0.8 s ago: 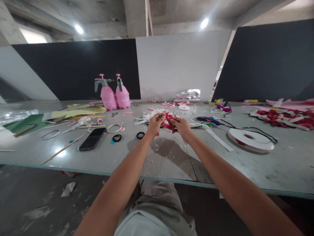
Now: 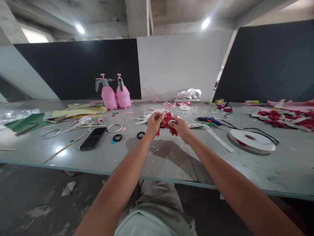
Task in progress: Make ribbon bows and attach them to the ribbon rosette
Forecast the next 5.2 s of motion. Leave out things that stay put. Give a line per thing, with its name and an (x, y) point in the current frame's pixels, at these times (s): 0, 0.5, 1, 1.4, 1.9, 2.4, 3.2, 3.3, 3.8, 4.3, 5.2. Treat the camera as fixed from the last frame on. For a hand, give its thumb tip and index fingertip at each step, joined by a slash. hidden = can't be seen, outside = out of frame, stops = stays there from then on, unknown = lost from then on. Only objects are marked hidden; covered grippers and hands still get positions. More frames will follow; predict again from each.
left hand: (165, 115)/(162, 116) (172, 122)/(168, 121) (167, 117)/(166, 115) (166, 116)/(164, 116) (166, 117)/(164, 115) (165, 117)/(164, 115) (167, 118)/(165, 119) stops
right hand: (167, 122)/(167, 121) (172, 117)/(172, 118) (176, 117)/(177, 119) (170, 122)/(171, 120) (173, 123)/(173, 123) (172, 122)/(171, 121) (174, 123)/(172, 124) (173, 122)/(172, 124) (170, 121)/(171, 121) (169, 121)/(171, 124) (170, 119)/(174, 123)

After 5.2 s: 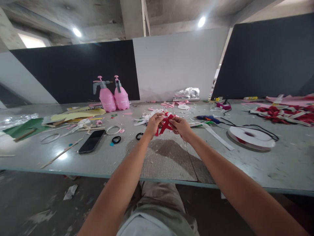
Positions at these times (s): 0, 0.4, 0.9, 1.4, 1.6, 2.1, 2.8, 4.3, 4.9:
left hand: (164, 118)/(164, 117) (164, 117)/(163, 119) (164, 116)/(161, 117) (164, 116)/(162, 116) (165, 117)/(165, 116) (169, 124)/(168, 117) (167, 118)/(165, 123) (158, 114)/(158, 119) (160, 114)/(159, 118)

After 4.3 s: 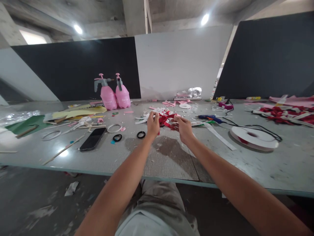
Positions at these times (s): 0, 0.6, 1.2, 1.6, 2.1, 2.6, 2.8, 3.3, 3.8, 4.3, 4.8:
red satin ribbon strip: (167, 119) (166, 120) (167, 121) (166, 112) (173, 118) (176, 132) (181, 151) (172, 155) (175, 146) (171, 153) (176, 154)
left hand: (160, 113)/(159, 118) (161, 112)/(160, 116) (168, 118)/(166, 117) (151, 112)/(149, 111) (176, 118)/(176, 121) (163, 131)/(161, 136) (167, 147)/(166, 151) (170, 156)/(168, 158) (156, 136)/(154, 149) (151, 134)/(156, 146) (171, 152)/(167, 166)
right hand: (173, 116)/(172, 119) (167, 122)/(168, 124) (170, 118)/(170, 119) (181, 115)/(182, 108) (179, 115)/(173, 109) (189, 129)/(199, 136) (197, 147)/(199, 152) (174, 154)/(176, 165) (196, 146)/(190, 154) (186, 142)/(181, 151) (186, 139)/(182, 145)

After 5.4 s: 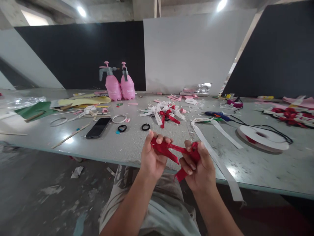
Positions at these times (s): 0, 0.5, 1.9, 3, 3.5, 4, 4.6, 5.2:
red satin ribbon strip: (177, 148) (178, 150) (172, 144) (174, 147) (171, 149) (174, 149) (174, 149) (166, 148)
left hand: (152, 131)/(157, 140) (170, 139)/(169, 139) (174, 144)/(166, 132) (173, 149)/(166, 135) (165, 138)/(158, 132) (166, 139)/(162, 132) (161, 138)/(162, 138) (173, 151)/(166, 131)
right hand: (199, 142)/(194, 150) (187, 145)/(184, 139) (175, 149)/(174, 148) (176, 145)/(171, 141) (179, 144)/(178, 147) (184, 143)/(179, 145) (183, 141)/(181, 142) (173, 148)/(167, 148)

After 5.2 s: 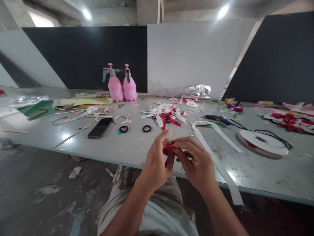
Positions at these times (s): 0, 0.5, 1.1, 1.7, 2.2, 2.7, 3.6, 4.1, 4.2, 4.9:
red satin ribbon strip: (170, 149) (177, 149) (177, 154) (178, 149) (178, 147) (174, 152) (177, 146) (184, 148) stops
left hand: (176, 153)/(169, 133) (176, 153)/(170, 139) (179, 150)/(171, 135) (174, 147)/(176, 145) (174, 146)/(172, 147) (167, 140)/(165, 142) (176, 143)/(173, 139) (181, 149)/(177, 140) (179, 147)/(180, 148) (176, 145)/(175, 149)
right hand: (176, 150)/(171, 149) (179, 143)/(179, 141) (178, 155)/(173, 152) (181, 151)/(177, 151) (182, 148)/(180, 142) (179, 152)/(177, 148) (177, 154)/(176, 156) (187, 143)/(185, 146) stops

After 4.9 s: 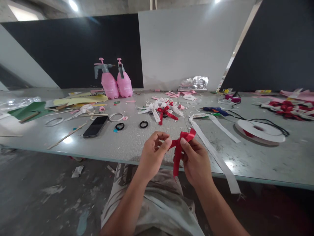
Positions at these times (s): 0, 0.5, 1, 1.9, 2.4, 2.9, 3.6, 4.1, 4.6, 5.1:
red satin ribbon strip: (179, 143) (178, 143) (179, 142) (182, 143) (180, 141) (175, 139) (173, 143) (172, 143) (170, 143) (169, 144)
left hand: (170, 139)/(170, 143) (175, 143)/(171, 146) (162, 135)/(163, 136) (173, 152)/(177, 143) (179, 148)/(173, 148) (170, 138)/(167, 138) (171, 143)/(167, 137) (171, 144)/(168, 135) (165, 138)/(162, 137) (162, 137)/(159, 135)
right hand: (182, 139)/(180, 141) (182, 138)/(181, 141) (184, 137)/(183, 141) (185, 135)/(184, 137) (183, 137)/(180, 137) (189, 137)/(190, 132) (180, 138)/(177, 145) (175, 140)/(173, 145) (178, 139)/(174, 139) (177, 142)/(174, 140)

